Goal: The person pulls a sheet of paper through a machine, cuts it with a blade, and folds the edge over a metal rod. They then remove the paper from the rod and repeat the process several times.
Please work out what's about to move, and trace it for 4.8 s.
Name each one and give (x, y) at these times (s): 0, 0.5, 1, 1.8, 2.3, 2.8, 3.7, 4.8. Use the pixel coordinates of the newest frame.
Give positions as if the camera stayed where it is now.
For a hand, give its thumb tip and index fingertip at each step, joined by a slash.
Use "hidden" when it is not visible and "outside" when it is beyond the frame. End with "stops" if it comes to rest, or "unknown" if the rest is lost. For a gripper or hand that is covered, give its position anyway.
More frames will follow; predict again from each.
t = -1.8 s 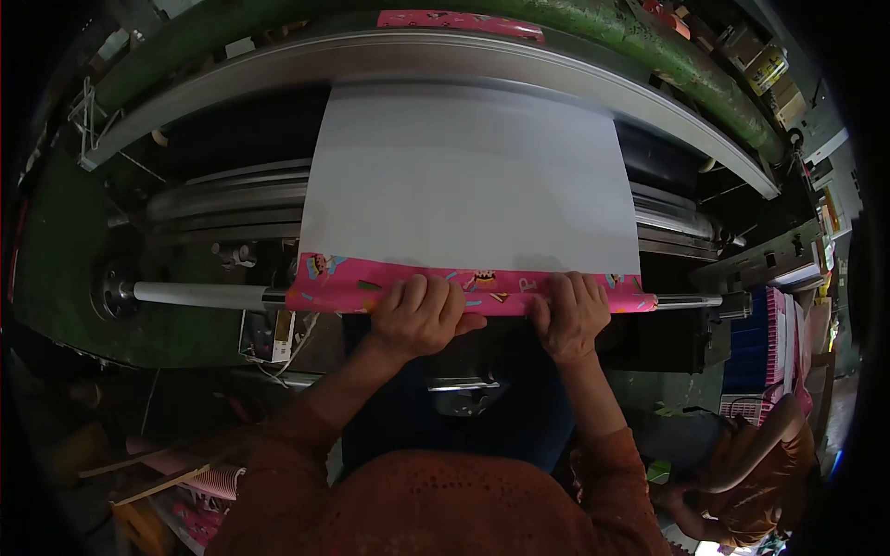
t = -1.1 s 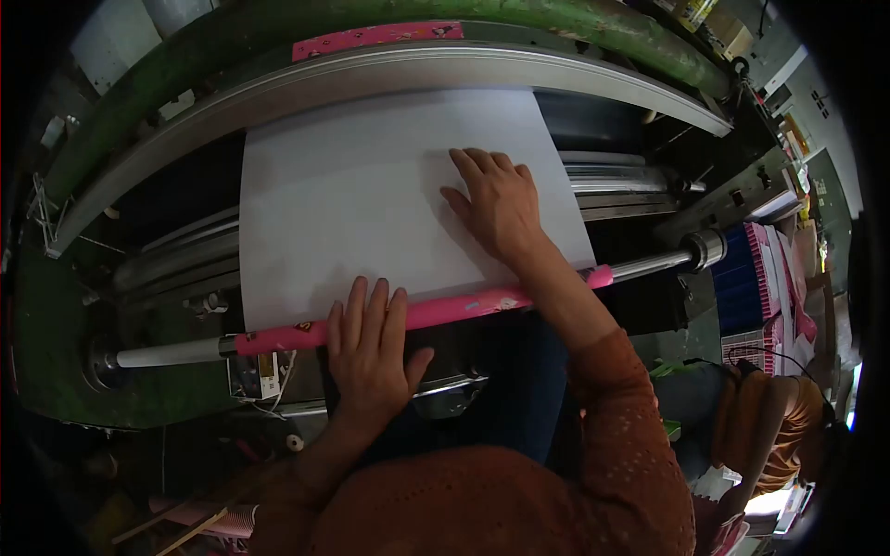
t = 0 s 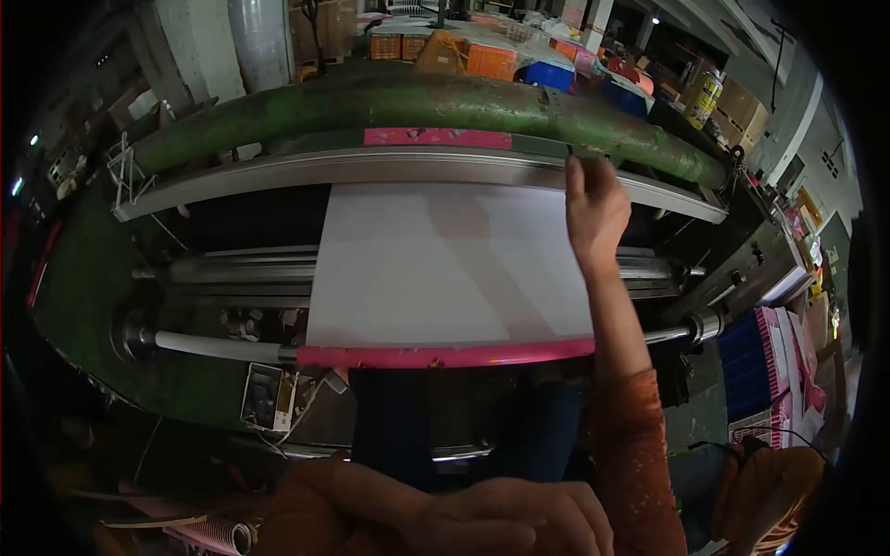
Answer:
small metal cutting blade: (552, 108) (483, 236) (523, 400) (513, 413) (316, 287) (313, 291) (657, 277) (581, 114)
pink wrapping paper roll: (459, 356) (459, 356) (459, 356) (459, 356) (459, 356) (424, 358) (520, 354) (746, 354)
left hand: (529, 503)/(579, 553) (515, 546)/outside (566, 540)/outside (427, 412)/(419, 401) (433, 421)/(424, 416) (390, 374)/(373, 352) (397, 374)/(403, 348) (510, 393)/(505, 383)
right hand: (565, 162)/(573, 168) (499, 253)/(500, 258) (523, 416)/(523, 411) (515, 418)/(516, 416) (337, 288)/(339, 284) (327, 290)/(328, 287) (670, 289)/(672, 285) (593, 129)/(591, 137)

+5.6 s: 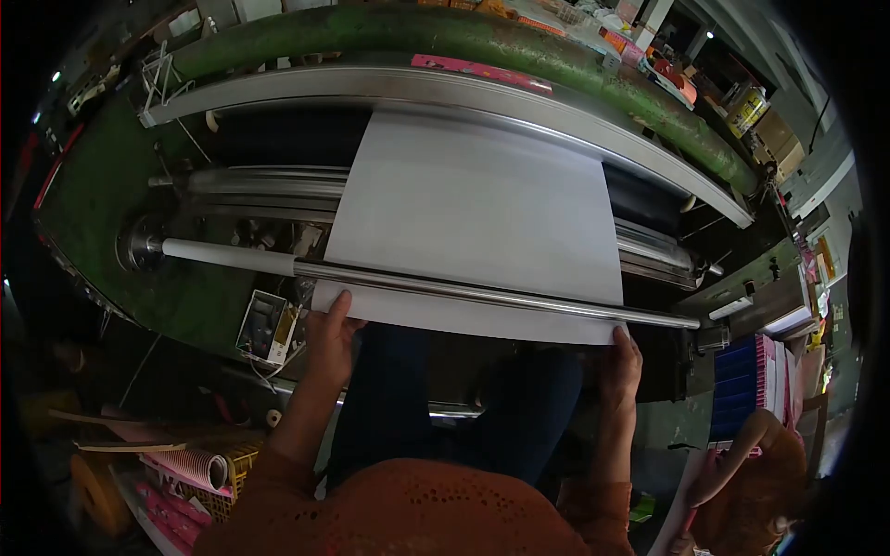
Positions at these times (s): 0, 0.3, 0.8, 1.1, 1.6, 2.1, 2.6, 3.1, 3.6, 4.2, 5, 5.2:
small metal cutting blade: (609, 67) (609, 67) (609, 67) (609, 67) (609, 67) (609, 67) (609, 67) (609, 67) (609, 67) (491, 225) (527, 370) (528, 372)
white-backed wrapping paper sheet: (476, 222) (477, 222) (476, 221) (474, 213) (475, 210) (480, 216) (479, 221) (477, 217) (482, 201) stops
pink wrapping paper roll: hidden hidden hidden (466, 283) (470, 293) (476, 303) (483, 304) (485, 305) (475, 297) stops
left hand: (345, 294)/(347, 282) (333, 293)/(337, 283) (332, 261)/(337, 252) (422, 297)/(416, 274) (478, 300)/(461, 276) (479, 280)/(457, 275) (486, 302)/(484, 256) (504, 309)/(498, 258) (482, 376)/(488, 350) (455, 361)/(456, 355) (445, 355)/(438, 346) (443, 355)/(436, 347)
right hand: (620, 328)/(610, 322) (608, 345)/(621, 326) (592, 327)/(604, 307) (589, 266)/(594, 259) (515, 296)/(532, 288) (525, 278)/(537, 282) (531, 209)/(542, 187) (548, 236)/(571, 207) (585, 205)/(597, 192) (512, 250)/(512, 246) (528, 382)/(529, 382) (526, 383)/(528, 382)

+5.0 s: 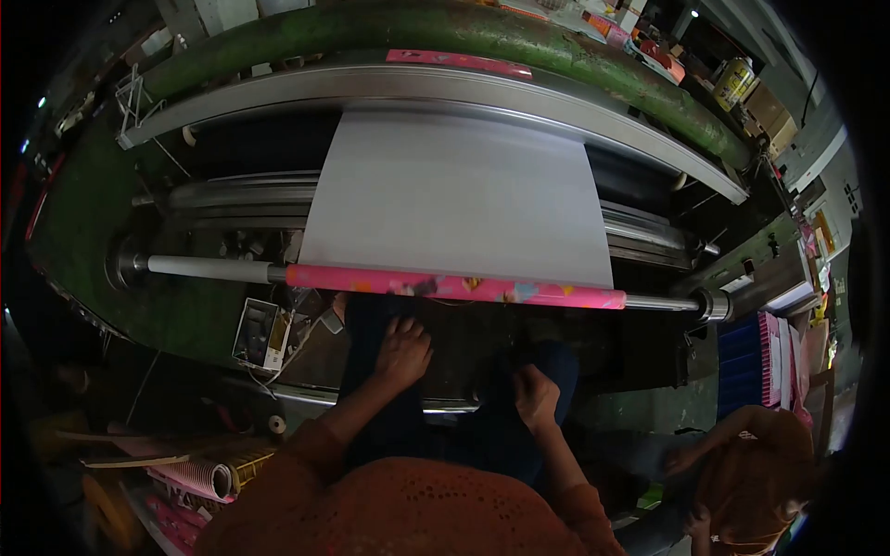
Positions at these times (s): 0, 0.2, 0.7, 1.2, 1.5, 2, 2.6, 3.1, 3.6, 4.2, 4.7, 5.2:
small metal cutting blade: (517, 364) (517, 366) (354, 239) (313, 210) (354, 211) (667, 245) (711, 286) (593, 45) (572, 41) stops
pink wrapping paper roll: (459, 288) (459, 288) (459, 288) (387, 276) (447, 264) (530, 299) (756, 277) (708, 512) (708, 512) (708, 512) hidden hidden
left hand: (431, 352)/(424, 344) (430, 353)/(422, 345) (440, 354)/(434, 348) (378, 300)/(359, 272) (382, 308)/(362, 280) (381, 303)/(383, 277) (664, 319)/(671, 301) (410, 285)/(414, 277) (342, 249)/(352, 246) (330, 303)/(335, 304) (326, 301)/(327, 293) (443, 297)/(424, 268)
right hand: (519, 377)/(520, 376) (516, 378)/(518, 377) (382, 244)/(384, 241) (325, 213)/(326, 209) (380, 221)/(382, 218) (674, 264)/(678, 260) (704, 302)/(703, 301) (603, 52)/(590, 64) (574, 268)/(565, 265) (592, 320)/(589, 325) (586, 272)/(591, 266) (501, 292)/(515, 278)

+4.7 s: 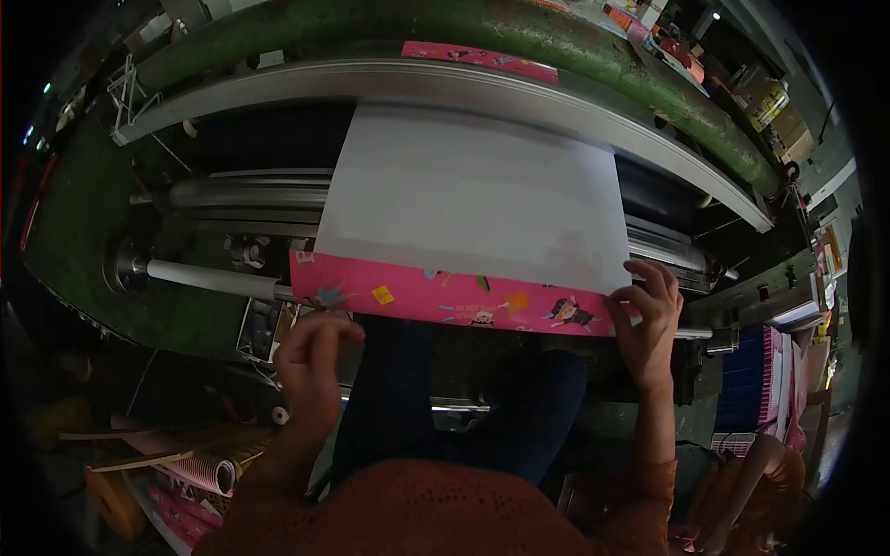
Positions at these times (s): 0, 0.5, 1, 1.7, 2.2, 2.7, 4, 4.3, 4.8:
small metal cutting blade: (612, 42) (612, 42) (612, 42) (612, 42) (612, 42) (651, 63) (534, 385) (529, 388) (339, 228)
pink wrapping paper roll: (466, 296) (470, 302) (473, 315) (479, 321) (478, 316) (474, 306) stops
left hand: (340, 332)/(341, 321) (464, 323)/(445, 291) (467, 304)/(436, 295) (497, 293)/(484, 245) (501, 307)/(498, 262) (425, 370)/(422, 350) (438, 361)/(431, 349) (438, 362)/(431, 350) (446, 379)/(440, 369)
right hand: (613, 306)/(619, 300) (525, 319)/(540, 307) (526, 303)/(541, 306) (553, 281)/(573, 239) (544, 324)/(566, 285) (663, 82)/(655, 107) (534, 391)/(535, 388) (534, 391)/(534, 391) (366, 230)/(367, 225)

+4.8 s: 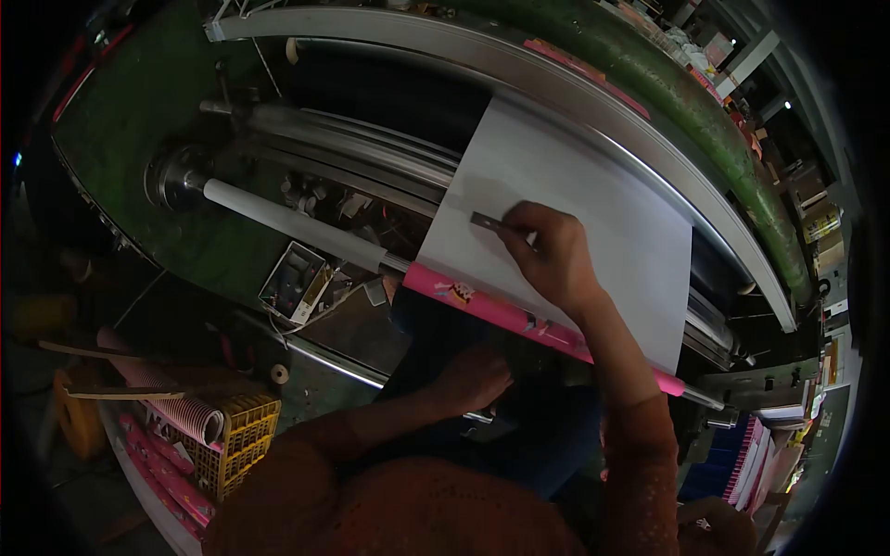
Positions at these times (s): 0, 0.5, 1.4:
small metal cutting blade: (488, 222) (444, 198) (726, 385)
pink wrapping paper roll: (542, 329) (537, 329) (633, 370)
left hand: (501, 391)/(498, 380) (488, 325)/(483, 296) (575, 356)/(592, 342)
right hand: (508, 233)/(509, 228) (456, 204)/(458, 203) (705, 390)/(711, 390)

